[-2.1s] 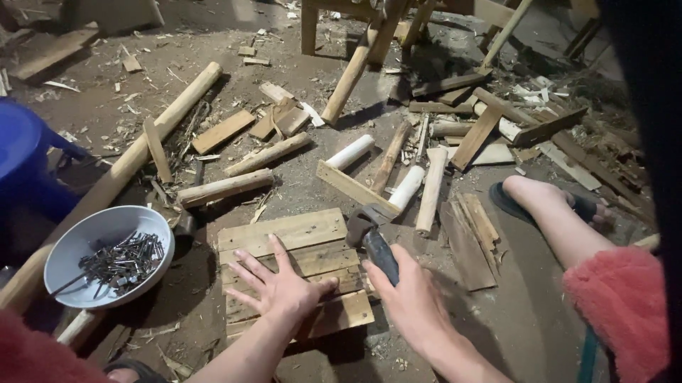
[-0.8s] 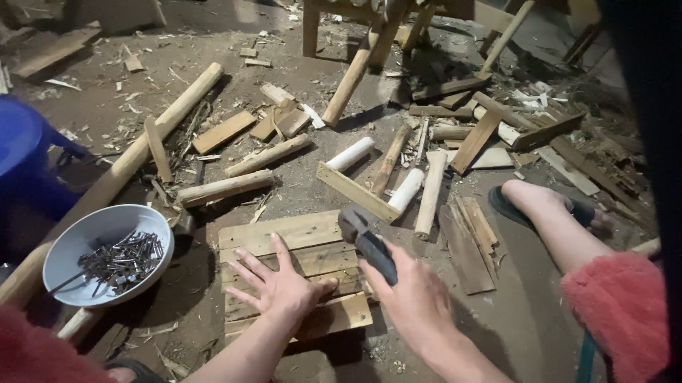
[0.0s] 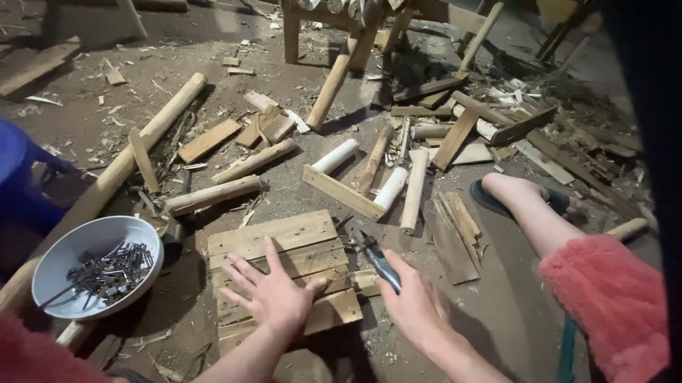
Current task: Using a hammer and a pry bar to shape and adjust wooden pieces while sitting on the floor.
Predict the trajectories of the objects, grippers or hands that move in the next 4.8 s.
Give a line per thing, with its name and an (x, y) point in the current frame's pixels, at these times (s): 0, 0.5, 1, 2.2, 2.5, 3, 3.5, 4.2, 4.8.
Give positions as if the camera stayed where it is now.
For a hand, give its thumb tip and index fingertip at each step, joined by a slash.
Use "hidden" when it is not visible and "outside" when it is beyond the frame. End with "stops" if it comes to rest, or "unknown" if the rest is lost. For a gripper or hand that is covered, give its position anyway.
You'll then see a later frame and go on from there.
black-handled claw hammer: (386, 271) (421, 279) (422, 301) stops
left hand: (328, 280)/(265, 240) (332, 286)/(329, 276) (323, 284)/(335, 279) (340, 276)/(334, 278) (326, 288)/(318, 273) (319, 294)/(306, 275) (317, 293)/(305, 275) (318, 292)/(308, 275) (329, 288)/(325, 279)
right hand: (387, 281)/(382, 246) (409, 302)/(401, 273) (354, 327)/(354, 284) (356, 331)/(353, 293) (356, 331)/(354, 292) (340, 283)/(347, 293) (335, 277)/(340, 292) (339, 276)/(337, 289) (350, 319)/(360, 331)

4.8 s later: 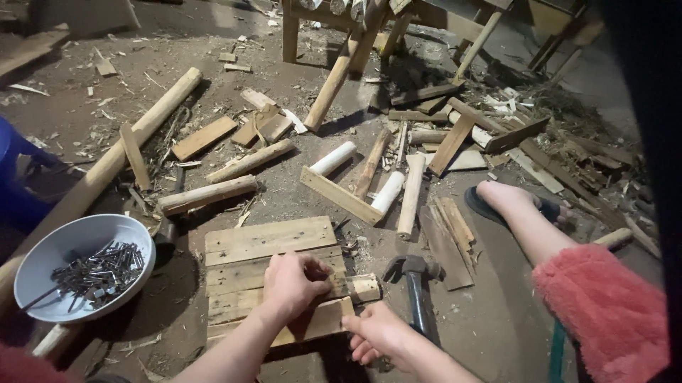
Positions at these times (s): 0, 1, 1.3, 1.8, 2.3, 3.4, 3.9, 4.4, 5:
black-handled claw hammer: (419, 303) (422, 301) (414, 276) (359, 269) (354, 284) (356, 286) (352, 272) (350, 262) (353, 290)
left hand: (328, 289)/(325, 279) (330, 289)/(298, 274) (326, 289)/(292, 271) (323, 291)/(293, 272) (316, 287)/(294, 271) (323, 287)/(292, 269) (312, 292)/(294, 272) stops
right hand: (348, 320)/(358, 332) (416, 320)/(425, 304) (395, 275)/(407, 254) (350, 278)/(346, 260) (348, 288)/(344, 266) (353, 291)/(342, 265) (349, 281)/(336, 251) (341, 276)/(334, 234) (350, 292)/(336, 265)

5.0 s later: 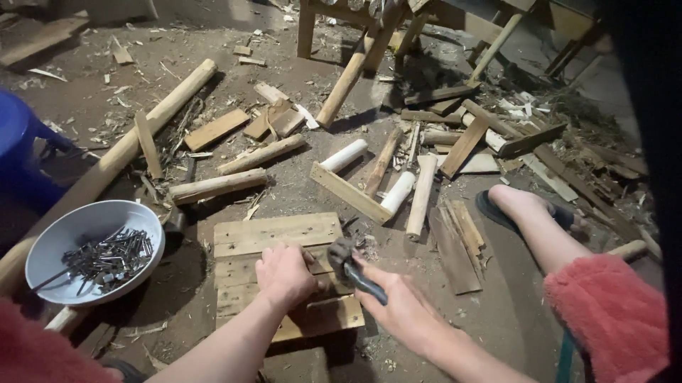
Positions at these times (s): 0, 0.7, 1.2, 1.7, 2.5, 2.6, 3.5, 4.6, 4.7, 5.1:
black-handled claw hammer: (368, 286) (434, 293) (428, 293) (442, 302) (371, 288) (371, 275) (373, 277) (457, 298) (485, 309) (485, 309)
left hand: (324, 287)/(309, 270) (349, 270)/(300, 256) (343, 287)/(312, 262) (334, 291)/(313, 268) (329, 296)/(302, 274) (328, 295)/(303, 271) (328, 297)/(303, 276) (348, 270)/(305, 261) (345, 269)/(304, 260) (318, 242)/(314, 247)
right hand: (364, 288)/(351, 261) (440, 313)/(425, 270) (402, 307)/(415, 289) (434, 318)/(439, 312) (375, 294)/(383, 284) (373, 286)/(381, 287) (380, 289)/(382, 288) (420, 302)/(419, 284) (389, 299)/(389, 296) (362, 299)/(361, 314)

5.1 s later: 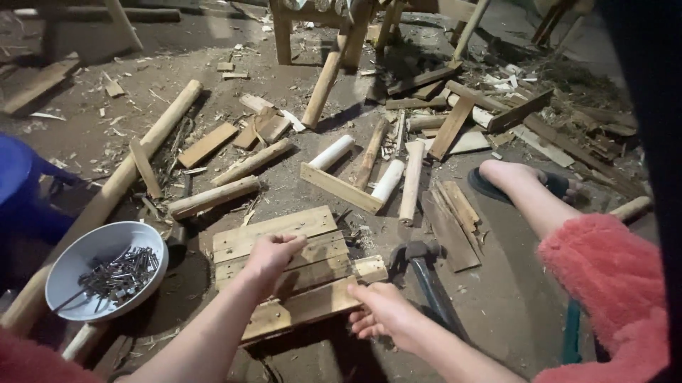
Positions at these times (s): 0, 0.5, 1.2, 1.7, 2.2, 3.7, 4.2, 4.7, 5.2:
black-handled claw hammer: (434, 295) (434, 295) (434, 295) (434, 295) (435, 266) (404, 311) stops
slatted wooden panel: (286, 271) (277, 269) (281, 270) (283, 270) (284, 269) (279, 267) (280, 271) (270, 237) (266, 246)
short wooden block: (370, 269) (362, 256) (361, 260) (366, 243) stops
left hand: (304, 241)/(302, 246) (314, 287)/(309, 244) (317, 289)/(315, 248) (317, 286)/(316, 240) (328, 276)/(314, 237) (318, 294)/(291, 235) (215, 234)/(212, 260) (213, 269)/(226, 274) (201, 299)/(214, 289)
right hand: (353, 291)/(354, 305) (367, 255)/(364, 281) (371, 248)/(355, 258) (391, 241)/(389, 254) (427, 276)/(431, 281) (364, 243)/(362, 245) (340, 268)/(340, 258) (313, 254)/(327, 232) (326, 252)/(330, 242)

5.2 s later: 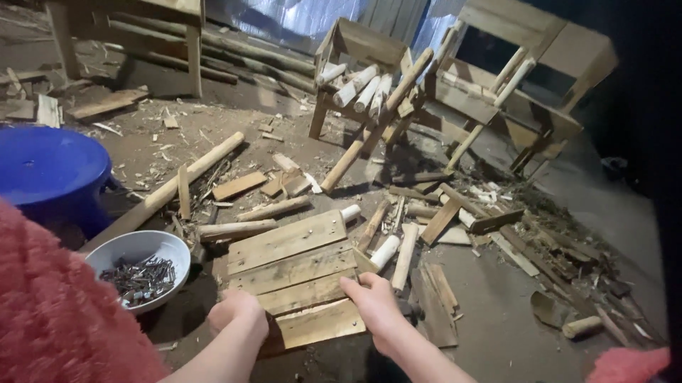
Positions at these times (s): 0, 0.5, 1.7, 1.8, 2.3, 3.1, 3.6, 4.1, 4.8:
slatted wooden panel: (293, 280) (332, 294) (306, 293) (308, 294) (314, 266) (325, 251) (319, 238) (318, 243) (306, 282)
left hand: (219, 317)/(230, 311) (285, 307)/(286, 312) (248, 301)/(254, 320) (250, 301)/(256, 314) (252, 277)/(260, 288) (275, 249)/(271, 253) (251, 231)/(246, 257) (251, 235)/(237, 266) (227, 306)/(236, 294)
right hand: (351, 293)/(351, 287) (386, 290)/(381, 295) (364, 290)/(358, 297) (364, 294)/(357, 301) (375, 276)/(367, 281) (379, 265)/(390, 283) (385, 247)/(370, 253) (378, 250)/(372, 255) (353, 297)/(348, 305)

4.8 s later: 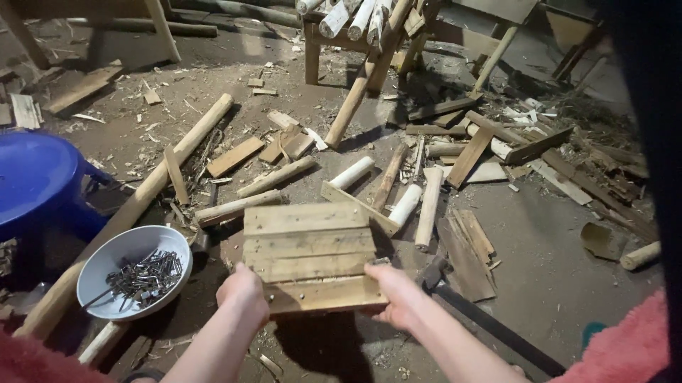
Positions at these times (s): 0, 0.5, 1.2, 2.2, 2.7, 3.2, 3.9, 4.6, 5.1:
slatted wooden panel: (310, 257) (308, 285) stops
left hand: (226, 296)/(236, 281) (208, 245)/(183, 253) (161, 288)/(116, 291) (82, 287)/(90, 273) (148, 291)/(149, 278) (167, 280)/(157, 273) (90, 269)/(107, 265) (38, 243)/(114, 199) (37, 244)/(104, 205)
right hand: (362, 271)/(359, 279) (361, 310)/(356, 312) (365, 313)/(367, 310) (362, 316)/(372, 302) (364, 321)/(381, 296) (366, 320)/(375, 301) (367, 322)/(378, 295) (364, 322)/(374, 298) (362, 323)/(373, 298)

